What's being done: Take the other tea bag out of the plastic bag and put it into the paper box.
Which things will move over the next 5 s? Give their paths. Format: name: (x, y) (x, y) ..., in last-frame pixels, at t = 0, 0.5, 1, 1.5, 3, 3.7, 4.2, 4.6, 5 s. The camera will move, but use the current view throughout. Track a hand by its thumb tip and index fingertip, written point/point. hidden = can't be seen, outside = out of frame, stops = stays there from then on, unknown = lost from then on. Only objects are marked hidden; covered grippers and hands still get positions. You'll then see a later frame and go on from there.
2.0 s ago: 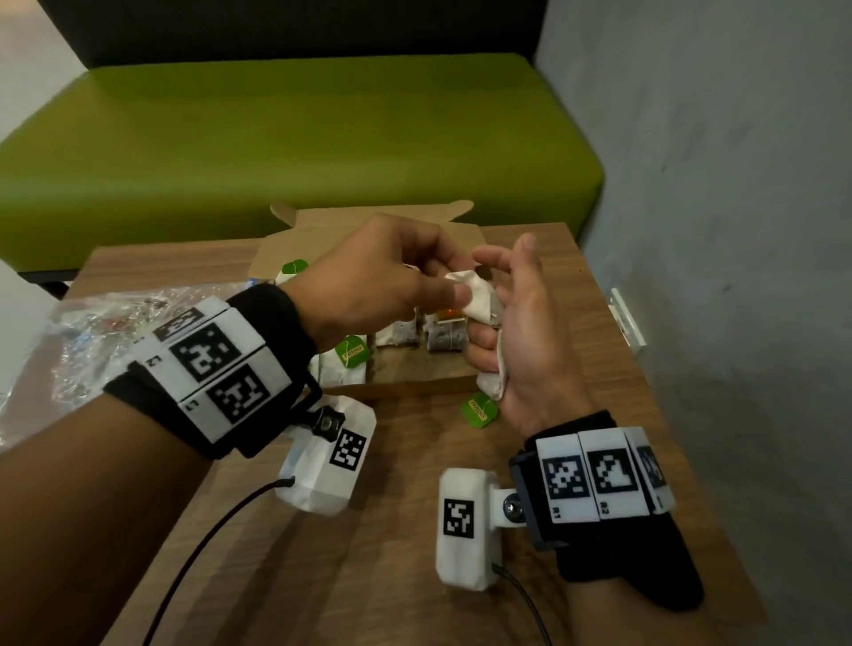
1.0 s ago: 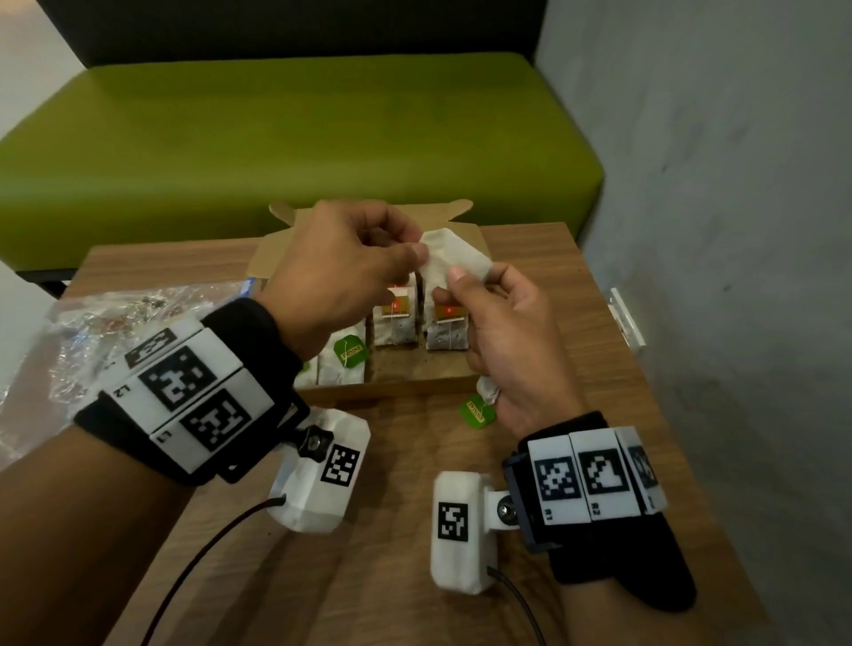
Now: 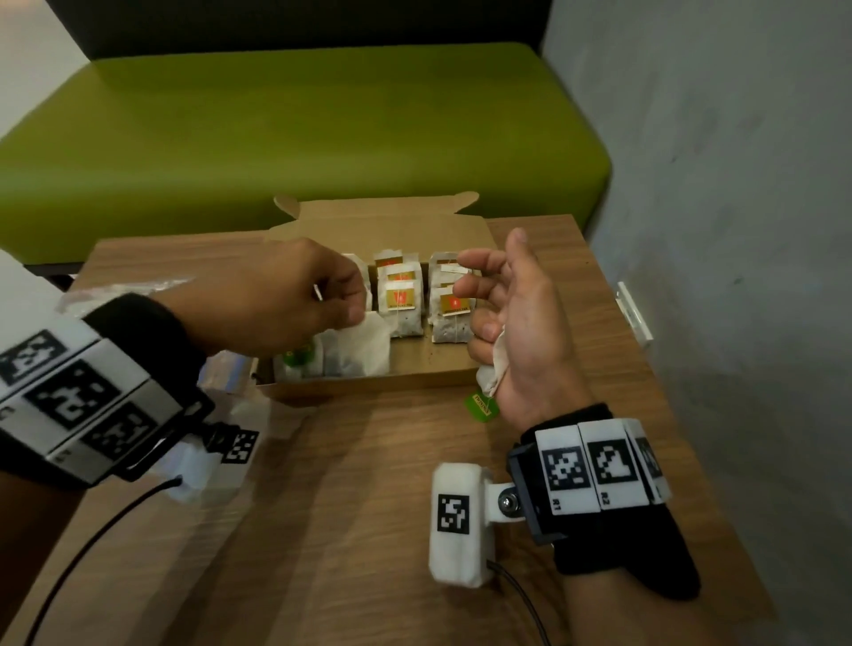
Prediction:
white tea bag with green tag: (494, 365) (471, 357) (459, 362) (466, 367) (347, 212) (352, 213) (371, 282) (393, 333) (382, 313)
left hand: (365, 302)/(358, 318) (389, 285)/(377, 283) (469, 339)/(465, 312) (499, 340)/(479, 325) (325, 172)/(330, 191) (323, 191)/(325, 211) (382, 239)/(382, 247) (397, 290)/(392, 303) (378, 273)/(380, 286)
right hand: (515, 230)/(458, 260) (536, 222)/(436, 248) (530, 217)/(433, 235) (535, 226)/(441, 238) (371, 299)/(357, 309) (380, 318)/(378, 327) (386, 297)/(373, 286) (405, 270)/(391, 258) (416, 260)/(400, 244)

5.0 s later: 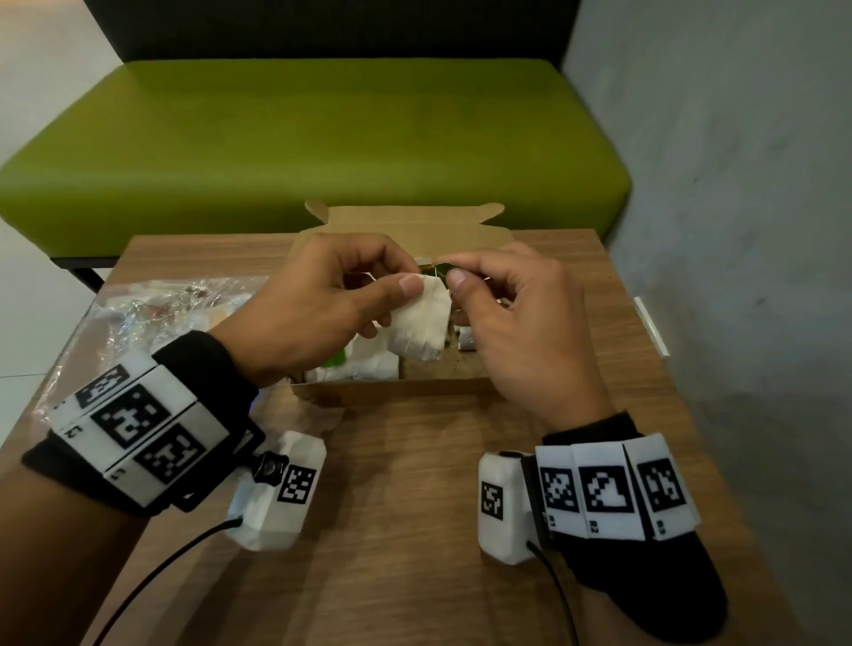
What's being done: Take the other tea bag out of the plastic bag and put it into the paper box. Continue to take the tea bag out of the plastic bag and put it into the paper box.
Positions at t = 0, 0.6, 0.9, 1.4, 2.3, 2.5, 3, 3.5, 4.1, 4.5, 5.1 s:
white tea bag with green tag: (421, 318) (419, 294) (412, 270) (359, 320) (362, 346) stops
clear plastic zip bag: (149, 330) (149, 330) (149, 330) (149, 330) (149, 330) (149, 330) (149, 330) (164, 373) (148, 404) (162, 396) (178, 383)
bunch of orange-tag tea bags: hidden hidden hidden hidden hidden hidden hidden (133, 392) (133, 392) (158, 376) (196, 351)
left hand: (418, 280)/(419, 292) (410, 247)/(408, 267) (403, 225)/(412, 266) (353, 325)/(341, 320) (359, 360)/(344, 345) (367, 367)/(347, 352) (332, 307)/(288, 304) (109, 362)/(108, 312) (131, 395)/(128, 339) (126, 395)/(144, 338) (117, 382)/(117, 334)
right hand: (453, 269)/(438, 252) (445, 265)/(445, 260) (399, 279)/(409, 271) (365, 304)/(371, 298) (353, 382)/(374, 391) (356, 377)/(381, 369) (337, 320)/(349, 322) (258, 395)/(253, 395) (170, 445)/(214, 411) (196, 400)/(212, 401) (145, 367)/(167, 360)

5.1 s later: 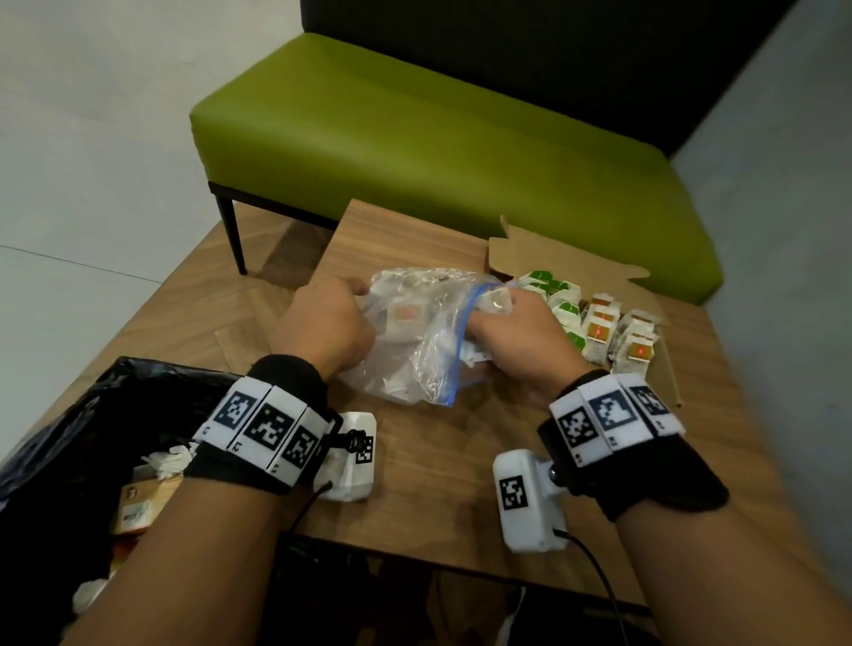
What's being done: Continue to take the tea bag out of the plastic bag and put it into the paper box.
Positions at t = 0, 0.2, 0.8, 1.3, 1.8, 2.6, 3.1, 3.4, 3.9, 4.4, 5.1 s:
clear plastic zip bag: (419, 333) (419, 328) (407, 298) stops
tea bag with orange tag: hidden hidden (572, 297) (645, 298) (676, 311) (616, 344) (667, 359) stops
tea bag with orange tag: hidden hidden hidden hidden hidden hidden (668, 355) (653, 312) (658, 333) (649, 319) (633, 340)
bunch of orange-tag tea bags: (487, 317) (550, 287) (613, 312) (656, 349) (655, 370) (669, 379) (683, 385) (685, 383) (680, 382) stops
pale tea bag with orange tag: (405, 318) (394, 307) (392, 299) stops
left hand: (366, 318)/(364, 279) (362, 314)/(354, 277) (545, 278)/(554, 279) (619, 286)/(613, 301) (649, 299)/(672, 267) (596, 327)/(604, 330) (694, 340)/(672, 341) (650, 310)/(651, 307) (651, 306)/(690, 294) (664, 306)/(653, 305) (649, 327)/(639, 328)
right hand: (449, 317)/(448, 316) (521, 285)/(527, 277) (605, 265)/(584, 269) (649, 310)/(650, 311) (651, 328)/(648, 317) (665, 337)/(664, 344) (696, 315)/(666, 330) (692, 323)/(676, 338) (666, 335)/(660, 322) (644, 336)/(642, 327) (663, 331)/(654, 342)

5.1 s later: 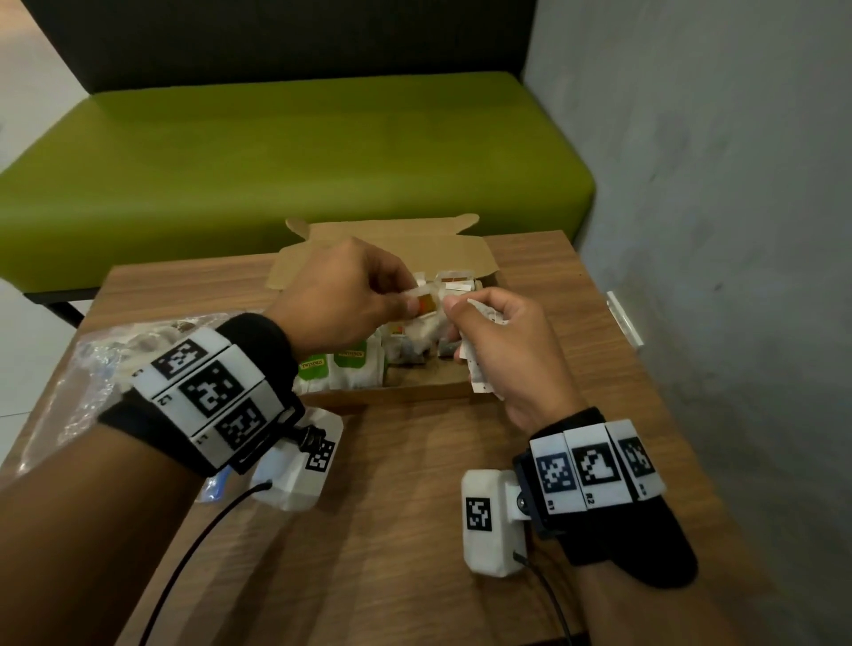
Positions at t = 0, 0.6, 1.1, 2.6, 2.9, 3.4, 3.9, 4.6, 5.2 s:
tea bag with orange tag: (423, 317) (407, 347) hidden (410, 352) stops
tea bag with orange tag: hidden hidden (468, 316) (442, 253) (418, 250) (445, 248) (444, 255) (426, 241) (426, 287)
bunch of orange-tag tea bags: (478, 352) (471, 348) (476, 353) (451, 351) (455, 354) (452, 347) (452, 349) (451, 348) (471, 333)
left hand: (426, 298)/(418, 303) (403, 323)/(396, 316) (482, 340)/(465, 304) (424, 232)/(430, 246) (408, 213)/(414, 220) (439, 241)/(441, 250) (438, 246)/(451, 257) (418, 205)/(428, 259) (438, 277)/(423, 294)
right hand: (444, 296)/(442, 313) (469, 269)/(444, 311) (489, 266)/(453, 283) (418, 299)/(412, 296) (424, 298)/(417, 320) (430, 286)/(419, 294) (429, 289)/(417, 296) (425, 298)/(420, 307) (455, 280)/(440, 280)

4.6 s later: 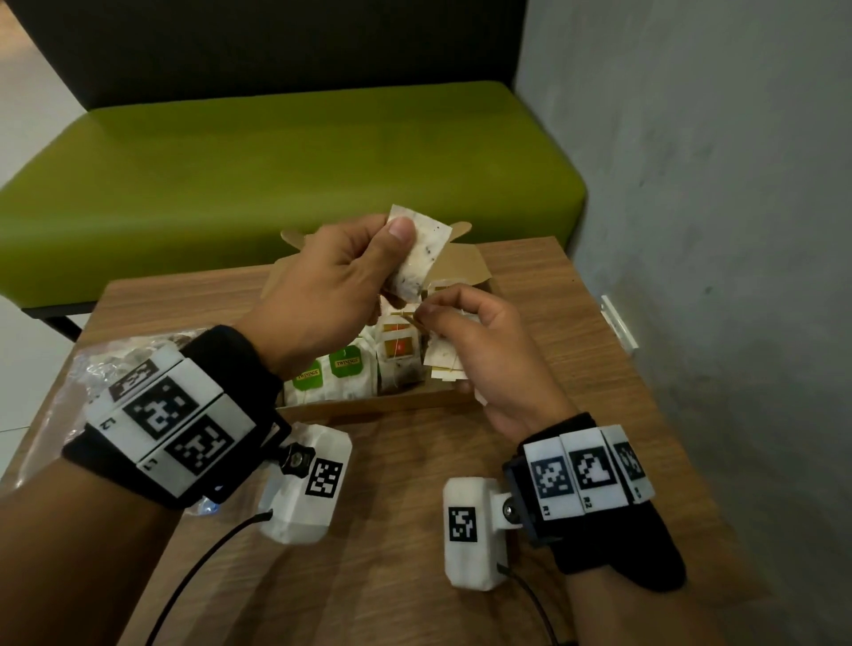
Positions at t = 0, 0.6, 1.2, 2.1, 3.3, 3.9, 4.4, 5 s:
tea bag with orange tag: (417, 252) (418, 297) (391, 311) (411, 330) (452, 353) stops
tea bag with orange tag: hidden hidden hidden hidden (484, 317) (453, 298) (435, 278) (435, 271)
bunch of orange-tag tea bags: (445, 356) (464, 340) (456, 342) (453, 339) (500, 367) (496, 353) (485, 379) (491, 366)
left hand: (408, 217)/(420, 269) (429, 287)/(415, 304) (412, 308)/(398, 304) (428, 282)/(423, 318) (455, 291)/(442, 302) (433, 274)/(443, 267) (409, 249)/(443, 234) (432, 223)/(445, 238)
right hand: (418, 307)/(413, 316) (448, 289)/(433, 288) (430, 302)/(427, 299) (433, 293)/(431, 296) (523, 268)/(469, 292) (504, 260)/(461, 288) (442, 298)/(431, 294) (449, 286)/(437, 275)

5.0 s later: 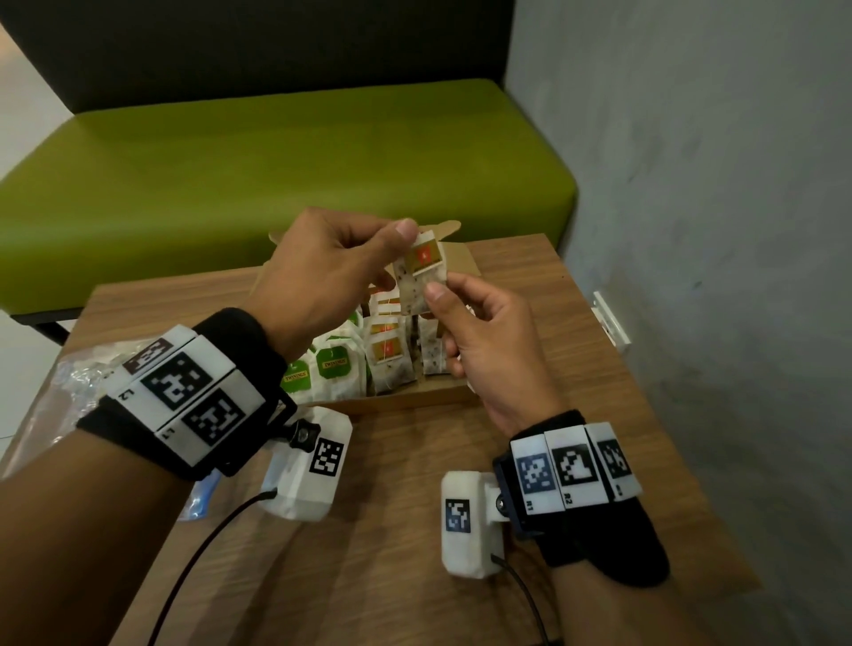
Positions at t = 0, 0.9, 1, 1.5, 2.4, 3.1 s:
tea bag with orange tag: (421, 270) (450, 357) (447, 356) (440, 365) stops
bunch of orange-tag tea bags: (479, 365) (487, 347) (488, 346) (477, 361) (416, 303) (392, 370)
left hand: (415, 221)/(429, 236) (450, 332)/(449, 329) (446, 329)/(444, 326) (469, 339)/(473, 327) (418, 299)/(410, 298) (389, 356)/(386, 353)
right hand: (435, 285)/(423, 274) (538, 249)/(459, 275) (548, 248)/(462, 268) (545, 246)/(466, 248) (416, 306)/(415, 301) (428, 302)/(424, 303)

